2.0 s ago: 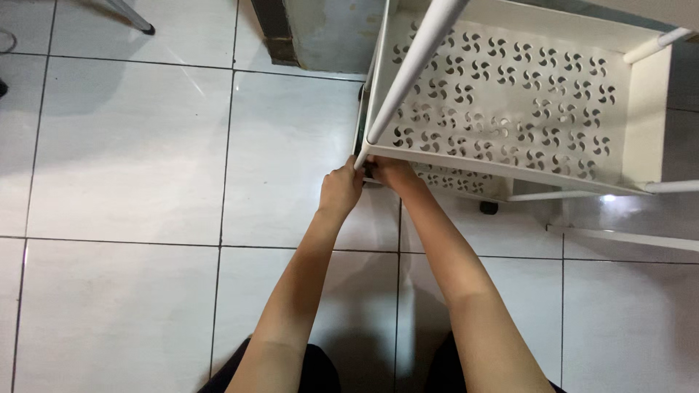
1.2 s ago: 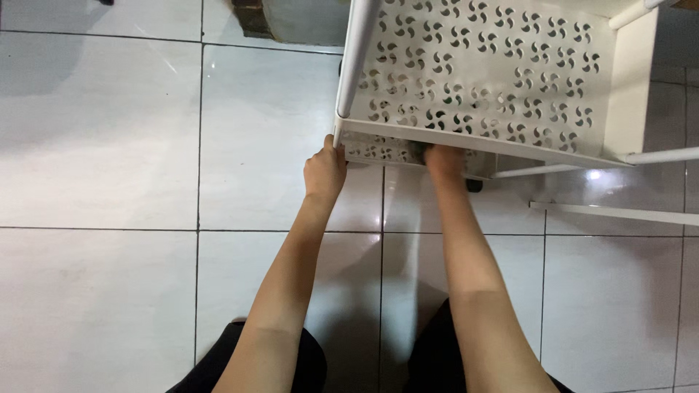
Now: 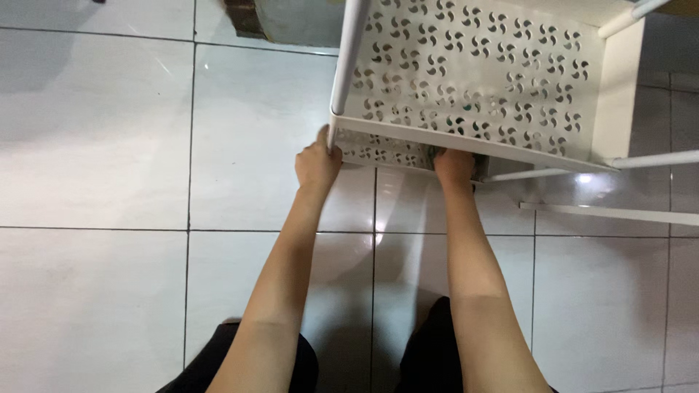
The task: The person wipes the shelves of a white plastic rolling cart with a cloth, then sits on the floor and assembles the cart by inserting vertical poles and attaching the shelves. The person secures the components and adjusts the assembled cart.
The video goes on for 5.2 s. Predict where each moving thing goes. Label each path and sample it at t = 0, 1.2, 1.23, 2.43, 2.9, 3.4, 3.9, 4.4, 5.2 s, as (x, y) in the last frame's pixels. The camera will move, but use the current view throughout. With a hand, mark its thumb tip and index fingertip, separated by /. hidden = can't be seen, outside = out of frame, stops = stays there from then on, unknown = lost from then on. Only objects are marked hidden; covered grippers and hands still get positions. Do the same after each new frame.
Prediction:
green cloth: (437, 154) hidden hidden hidden (349, 146) (438, 154) (340, 146) (363, 146) (396, 146)
left hand: (334, 148)/(326, 127) (330, 150)/(323, 131) (330, 150)/(324, 131) (329, 149)/(326, 135) (329, 147)/(329, 132) (327, 147)/(327, 143) (330, 151)/(324, 122) (331, 154)/(324, 124) (328, 145)/(325, 137)
right hand: (444, 146)/(452, 138) (449, 109)/(458, 99) (447, 108)/(456, 98) (443, 123)/(446, 109) (359, 150)/(359, 132) (439, 145)/(450, 135) (338, 146)/(338, 132) (347, 108)/(357, 89) (396, 146)/(410, 122)

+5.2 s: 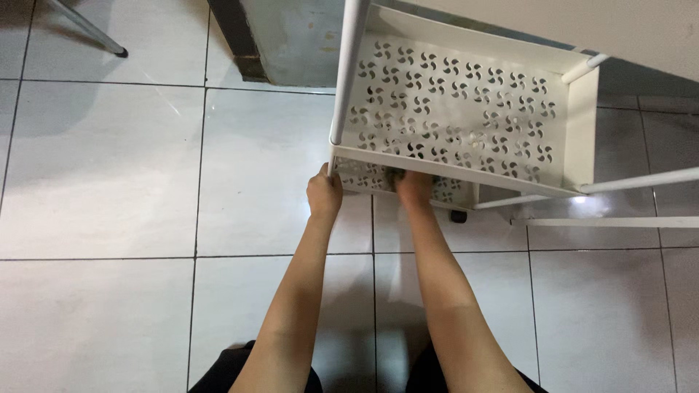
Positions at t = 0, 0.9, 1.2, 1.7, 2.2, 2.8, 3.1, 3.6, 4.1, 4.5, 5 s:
white plastic rolling cart: (459, 115) (465, 107) (461, 102) (455, 101) (461, 116) (459, 101) (477, 67) outside outside stops
green cloth: (398, 177) (346, 167) (346, 164) (344, 164) (419, 180) (352, 167) (342, 177) (364, 175) (360, 185) (360, 176) hidden
left hand: (334, 175)/(331, 167) (356, 132)/(358, 115) (356, 129)/(355, 123) (349, 123)/(346, 117) (347, 126)/(348, 121) (332, 121)/(334, 115) (329, 121)/(321, 92) (342, 83)/(330, 58) (325, 154)/(311, 133) (284, 152)/(275, 133) unknown
right hand: (398, 177)/(410, 155) (326, 164)/(338, 145) (326, 166)/(338, 152) (323, 174)/(332, 161) (418, 211)/(419, 187) (353, 185)/(355, 168) (334, 189)/(339, 175) (356, 186)/(357, 164) (353, 201)/(354, 176) (360, 184)/(364, 144) unknown

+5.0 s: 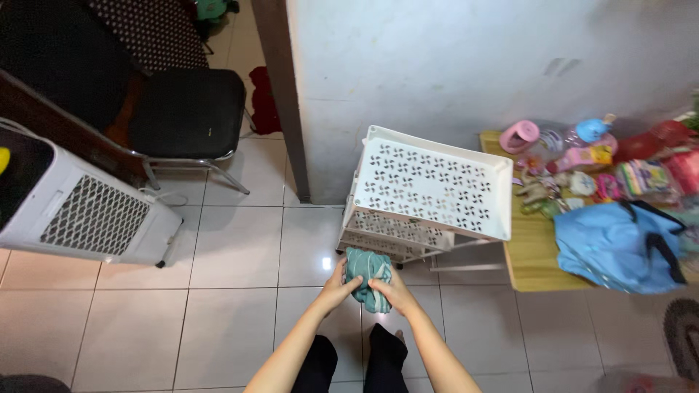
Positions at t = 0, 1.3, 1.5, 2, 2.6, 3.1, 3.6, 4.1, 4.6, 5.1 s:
green cloth: (368, 277) (600, 287) (650, 311) outside outside outside outside outside stops
left hand: (361, 278)/(347, 256) (616, 282)/(602, 273) (673, 302)/(663, 294) outside outside outside outside outside outside (652, 363)/(638, 350)
right hand: (371, 281)/(373, 262) (642, 307)/(637, 286) outside/(691, 307) outside outside outside outside outside outside (656, 286)/(654, 262)

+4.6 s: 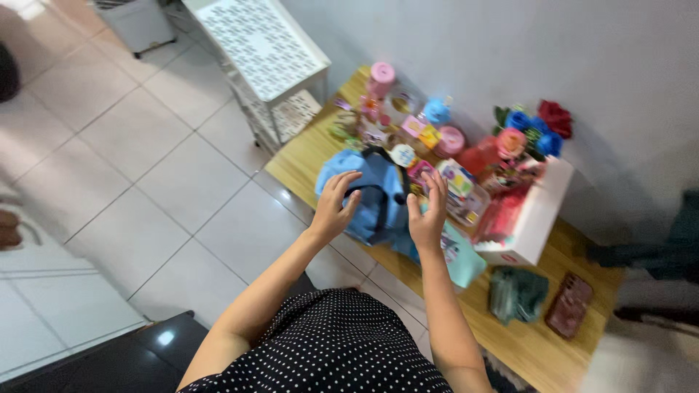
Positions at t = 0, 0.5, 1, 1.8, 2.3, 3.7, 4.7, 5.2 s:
white plastic rolling cart: (262, 68) (262, 68) (262, 68) (265, 39) (254, 40) (135, 80) (98, 92) (119, 105)
white cart pole: hidden hidden hidden hidden hidden hidden (135, 59) (167, 86)
left hand: (359, 193)/(359, 175) (226, 179)/(222, 162) (180, 144)/(175, 129) (198, 65)/(197, 54) (191, 32)/(175, 17) (79, 115)/(77, 118) (81, 172)/(104, 175) (124, 188)/(139, 187)
right hand: (411, 195)/(423, 175) (302, 167)/(309, 145) (295, 119)/(316, 103) (299, 88)/(320, 83) (293, 91)/(307, 78) (196, 66)/(197, 72) (164, 91)/(172, 96) (191, 116)/(196, 119)

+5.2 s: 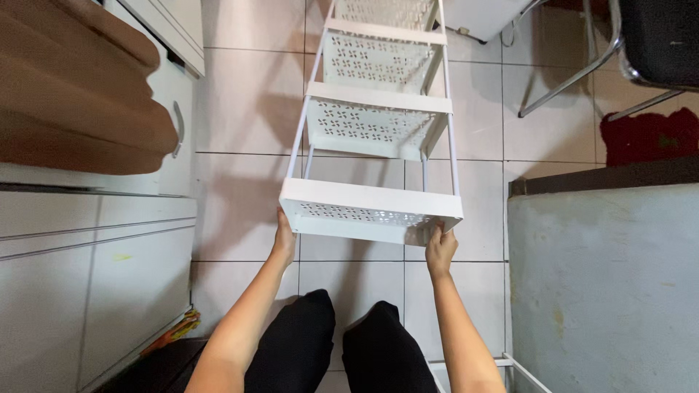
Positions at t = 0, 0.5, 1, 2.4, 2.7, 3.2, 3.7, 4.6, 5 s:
white plastic rolling cart: (377, 115) (371, 131) (368, 131) (364, 159) (372, 174) (371, 201) (370, 192) (369, 178) (369, 177)
white cart pole: (453, 153) (431, 165) (421, 165) (413, 189) (421, 206) (419, 233) (416, 231) (414, 220) (415, 217)
left hand: (279, 209)/(290, 203) (298, 207)/(302, 202) (305, 201)/(307, 197) (312, 184)/(312, 185) (319, 201)/(314, 195) (316, 234)/(322, 217) (325, 223)/(330, 212) (328, 207)/(332, 207) (326, 204)/(330, 204)
right hand: (439, 222)/(436, 222) (418, 220)/(416, 222) (409, 215)/(406, 215) (409, 221)/(412, 212) (418, 240)/(422, 230) (382, 259)/(389, 245) (333, 242)/(337, 231) (317, 236)/(326, 226) (317, 239)/(323, 228)

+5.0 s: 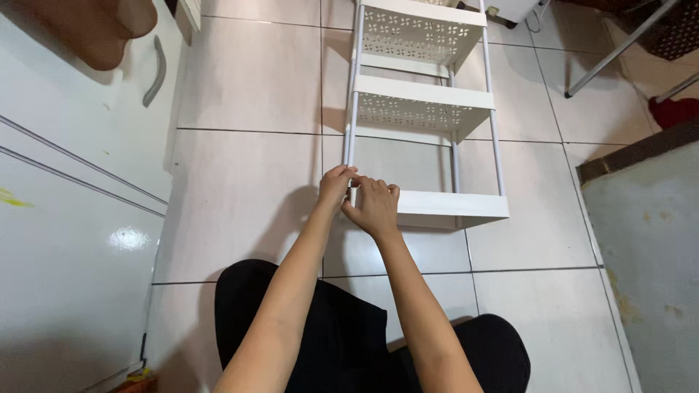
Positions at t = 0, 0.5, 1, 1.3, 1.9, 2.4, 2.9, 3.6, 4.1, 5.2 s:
white plastic rolling cart: (421, 104) (424, 109) (412, 121) (398, 127) (388, 132) (377, 125) (380, 125) (386, 123) stops
white cart pole: (497, 152) (502, 159) (484, 172) (462, 182) (446, 183) (436, 177) (440, 177) (446, 188) (478, 211) (472, 214)
left hand: (354, 172)/(358, 174) (349, 175)/(353, 179) (326, 179)/(325, 177) (371, 208)/(371, 185) (417, 239)/(415, 224) (429, 251)/(421, 237) (431, 249)/(425, 233) (438, 245)/(432, 228) (436, 254)/(428, 230) (441, 256)/(426, 230)
right hand: (349, 205)/(357, 187) (355, 210)/(366, 192) (440, 216)/(444, 207) (415, 225)/(418, 212) (446, 204)/(441, 197) (431, 198)/(426, 203) (439, 188)/(433, 199) (448, 214)/(440, 225) (476, 239)/(474, 233) (471, 242)/(483, 232)

